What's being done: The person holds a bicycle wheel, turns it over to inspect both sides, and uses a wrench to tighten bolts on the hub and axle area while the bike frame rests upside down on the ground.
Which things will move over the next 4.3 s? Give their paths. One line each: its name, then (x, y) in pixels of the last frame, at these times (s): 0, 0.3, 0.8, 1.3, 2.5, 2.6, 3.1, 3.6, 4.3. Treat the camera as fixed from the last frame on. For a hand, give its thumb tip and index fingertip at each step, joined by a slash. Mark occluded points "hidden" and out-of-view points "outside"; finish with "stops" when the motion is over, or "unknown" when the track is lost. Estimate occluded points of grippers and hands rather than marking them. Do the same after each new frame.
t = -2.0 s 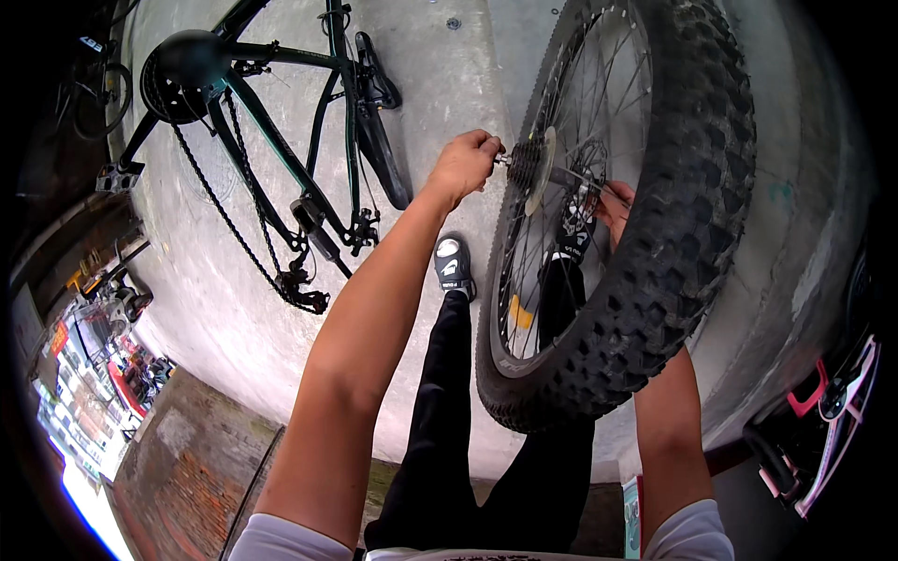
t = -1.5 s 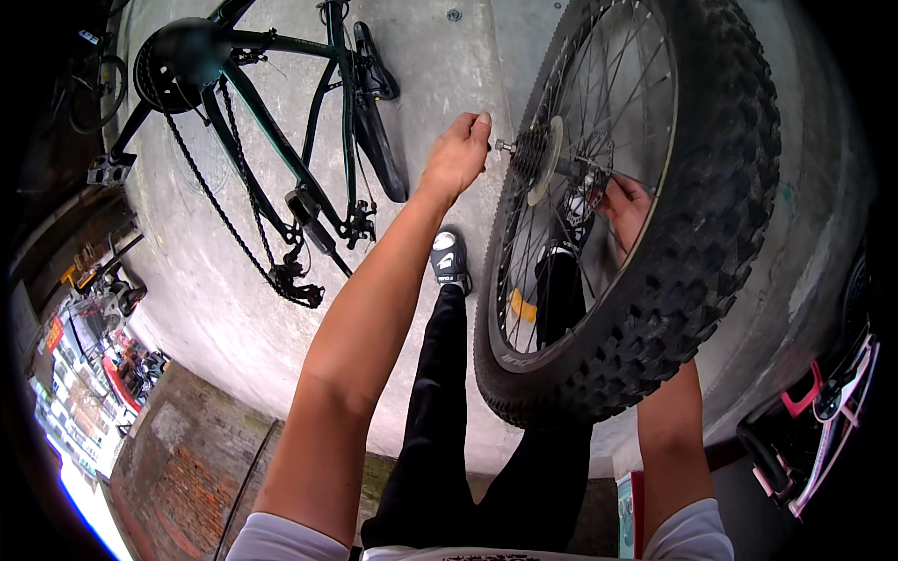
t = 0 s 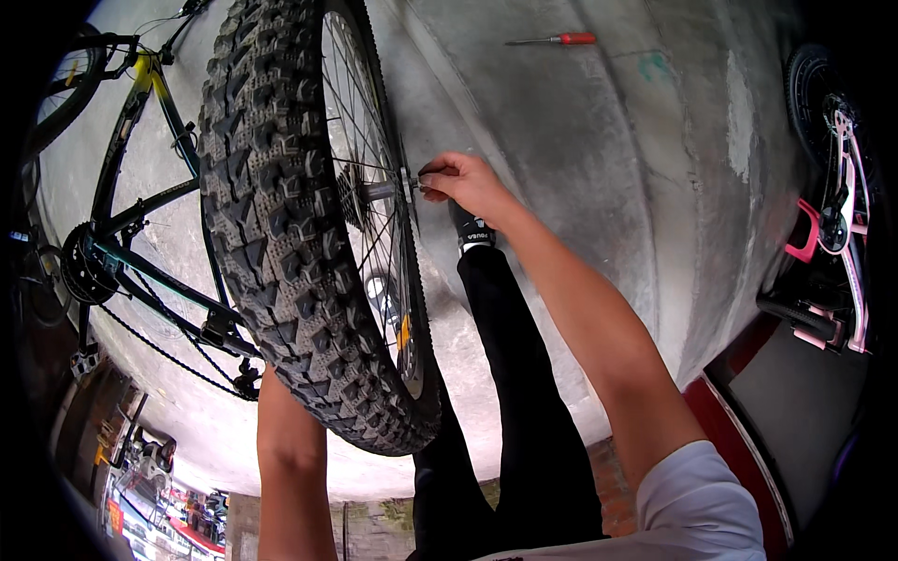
bicycle rear wheel with knobby black tire: (323, 210) (453, 188) (474, 172) (326, 218) (292, 227) (294, 225) (301, 227) (294, 224) (286, 230)
left hand: (323, 200)/(324, 202) (344, 195)/(343, 190) (346, 204)/(344, 198) (331, 206)/(331, 201) (318, 203)/(320, 201) (320, 200)/(323, 199) (328, 200)/(331, 199) (324, 195)/(328, 191) (321, 196)/(326, 193)
right hand: (423, 178)/(419, 175) (466, 166)/(459, 164) (456, 169)/(450, 165) (430, 199)/(427, 180) (460, 154)/(439, 155) (466, 148)/(452, 142) (435, 166)/(419, 165) (459, 139)/(438, 153) (430, 162)/(423, 179)

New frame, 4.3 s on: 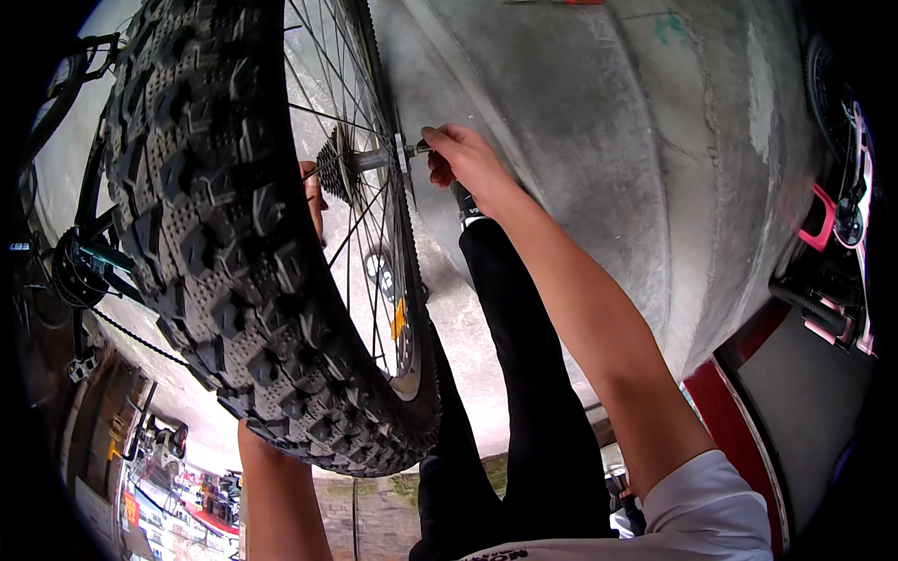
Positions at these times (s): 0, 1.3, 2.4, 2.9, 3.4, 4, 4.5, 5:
bicycle rear wheel with knobby black tire: (278, 210) (499, 157) (249, 66) (358, 189) (349, 234) (343, 258) (386, 199) (386, 201)
red-handled screwdriver: (567, 3) hidden (607, 76) (184, 466) (194, 412) (200, 387) (334, 395) (90, 367)
black bicycle kickstand: (247, 348) (247, 348) (247, 348) (247, 348) (247, 348) (247, 348) (324, 284) (234, 277)
left hand: (315, 172)/(320, 168) (324, 150)/(339, 171) (543, 486)/(356, 266) (261, 377)/(273, 374) (247, 362)/(239, 353) (227, 373)/(223, 372) (371, 345)/(378, 351) (88, 326)/(105, 303)
right hand: (432, 131)/(425, 149) (466, 134)/(459, 132) (481, 324)/(505, 234) (456, 302)/(579, 205) (427, 300)/(517, 229) (419, 334)/(501, 280) (492, 296)/(573, 229) (487, 290)/(564, 229)

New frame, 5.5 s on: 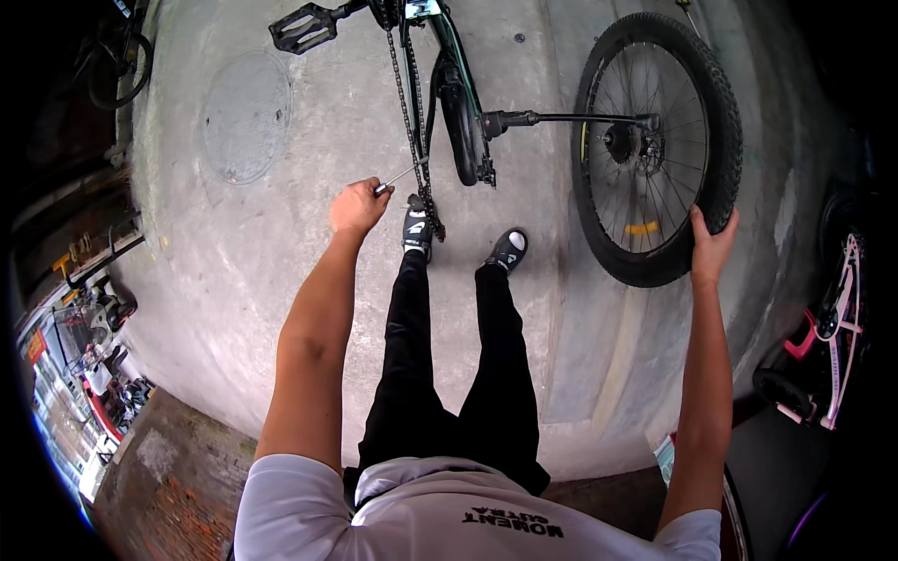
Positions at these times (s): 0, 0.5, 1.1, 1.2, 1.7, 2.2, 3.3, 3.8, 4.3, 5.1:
bicycle rear wheel with knobby black tire: (654, 147) (680, 226) (727, 398) (712, 380) (515, 241) (464, 223) (456, 202) (455, 196) (446, 198) (458, 194)
red-handled screwdriver: (383, 187) (387, 214) (390, 209) (392, 206) (399, 208) (398, 212) (415, 219) (414, 223) (417, 225) (391, 213)
bicycle chain: (406, 112) (391, 117) (389, 134) (389, 120) (398, 127) (403, 135) stops
left hand: (385, 187)/(369, 196) (380, 222)/(372, 225) (379, 219)/(373, 217) (381, 213)/(374, 210) (388, 215)/(382, 212) (387, 220)/(383, 217) (407, 230)/(401, 227) (408, 232)/(406, 227) (408, 235)/(406, 231) (390, 223)/(383, 221)
right hand: (695, 207)/(724, 200) (735, 310)/(759, 291) unknown

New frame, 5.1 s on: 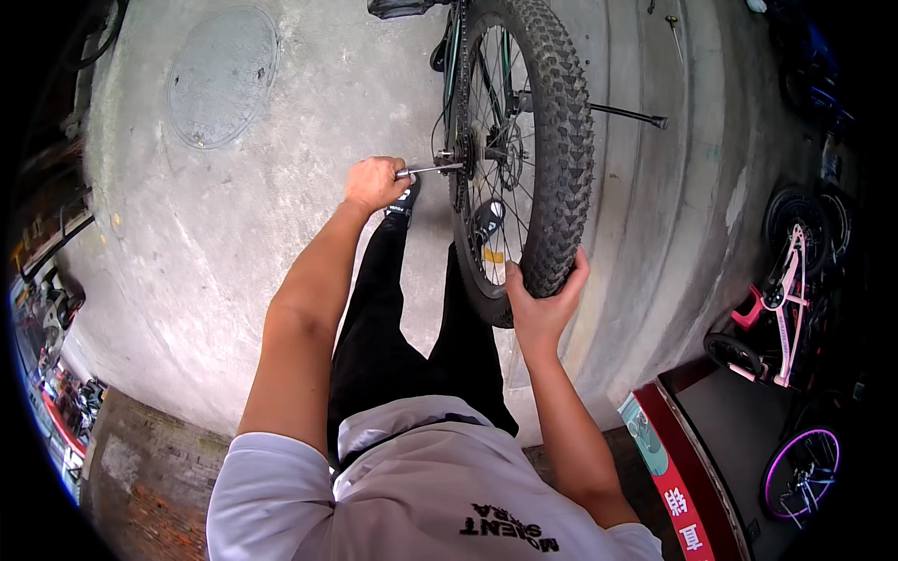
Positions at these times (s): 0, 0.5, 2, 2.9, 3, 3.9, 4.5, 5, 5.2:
bicycle rear wheel with knobby black tire: (519, 154) (518, 149) (515, 159) (508, 150) (512, 153) (514, 144) (516, 145) (470, 148) (470, 148)
red-handled screwdriver: (407, 173) (409, 192) hidden (441, 219) (444, 221) (396, 202) (385, 182) (511, 328) (551, 329)
left hand: (406, 182)/(396, 180) (419, 196)/(411, 208) (445, 165)/(449, 189) (438, 212)/(423, 224) (441, 215)/(425, 226) (407, 199)/(395, 213) (391, 188)/(386, 183) (474, 334)/(495, 304) (426, 293)/(446, 259)
right hand: (513, 265)/(571, 243) (517, 273)/(565, 242) (540, 286)/(597, 251) (548, 289)/(595, 253) (549, 288)/(595, 252) (505, 291)/(549, 265) (499, 295)/(546, 265) (490, 316)/(491, 280) (535, 306)/(532, 286)

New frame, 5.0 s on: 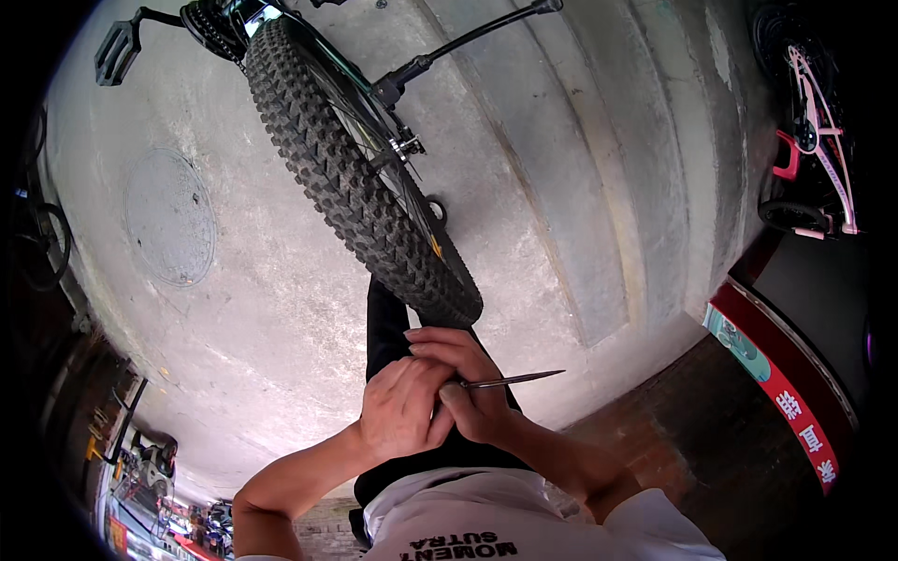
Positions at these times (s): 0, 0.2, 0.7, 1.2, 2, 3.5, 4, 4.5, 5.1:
bicycle rear wheel with knobby black tire: (362, 175) (362, 175) (362, 175) (350, 206) (373, 166) (386, 150) (375, 156) (347, 188) (342, 195)
red-handled screwdriver: (480, 383) (546, 347) (502, 308) (480, 286) (436, 310) (450, 311) hidden hidden (478, 338)
left hand: (449, 397)/(448, 366) (386, 370)/(380, 334) (202, 115)/(223, 40) (260, 61)/(298, 9) (248, 42)/outside (345, 189)/(344, 153) (344, 172)/(352, 159) (336, 174)/(351, 153) (196, 120)/(207, 64)
right hand: (443, 386)/(425, 346) (517, 328)/(500, 309) (496, 286)/(486, 283) (485, 277)/(462, 269) (488, 277)/(475, 270) (499, 291)/(488, 284) (501, 295)/(489, 285) (480, 300)/(469, 288) (483, 325)/(489, 312)

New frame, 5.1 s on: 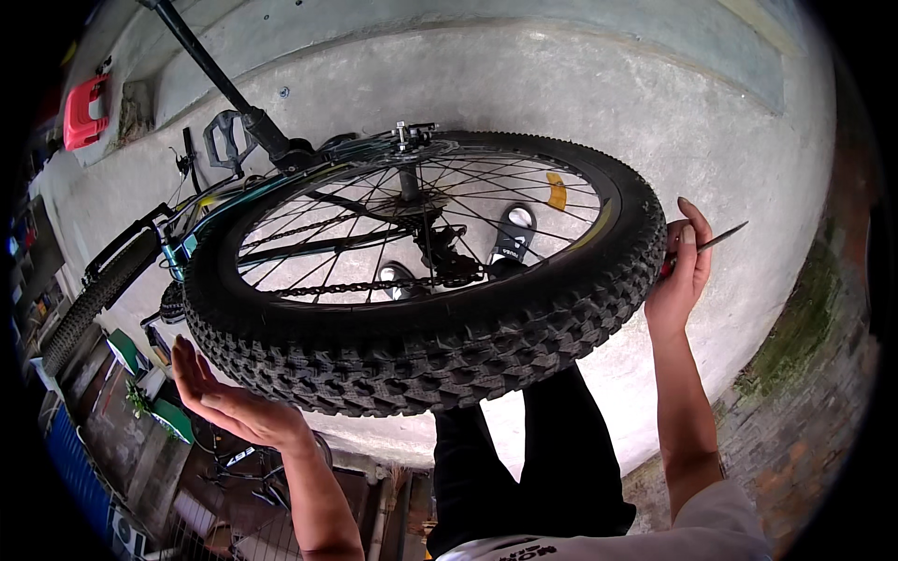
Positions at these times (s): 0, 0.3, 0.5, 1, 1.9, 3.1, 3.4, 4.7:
bicycle rear wheel with knobby black tire: (418, 252) (438, 243) (449, 241) (443, 264) (490, 261) (411, 236) stops
red-handled screwdriver: (695, 248) (689, 243) (685, 230) (672, 206) (665, 220) (667, 263) (685, 329) (785, 66)
left hand: (204, 395)/(179, 351) (239, 368)/(186, 326) (254, 396)/(183, 341) unknown
right hand: (687, 227)/(680, 202) (674, 224)/(663, 204) (670, 213)/(658, 195) (664, 193)/(646, 179) (648, 197)/(644, 185) (664, 236)/(656, 243) (671, 318)/(674, 324) (780, 68)/(771, 65)

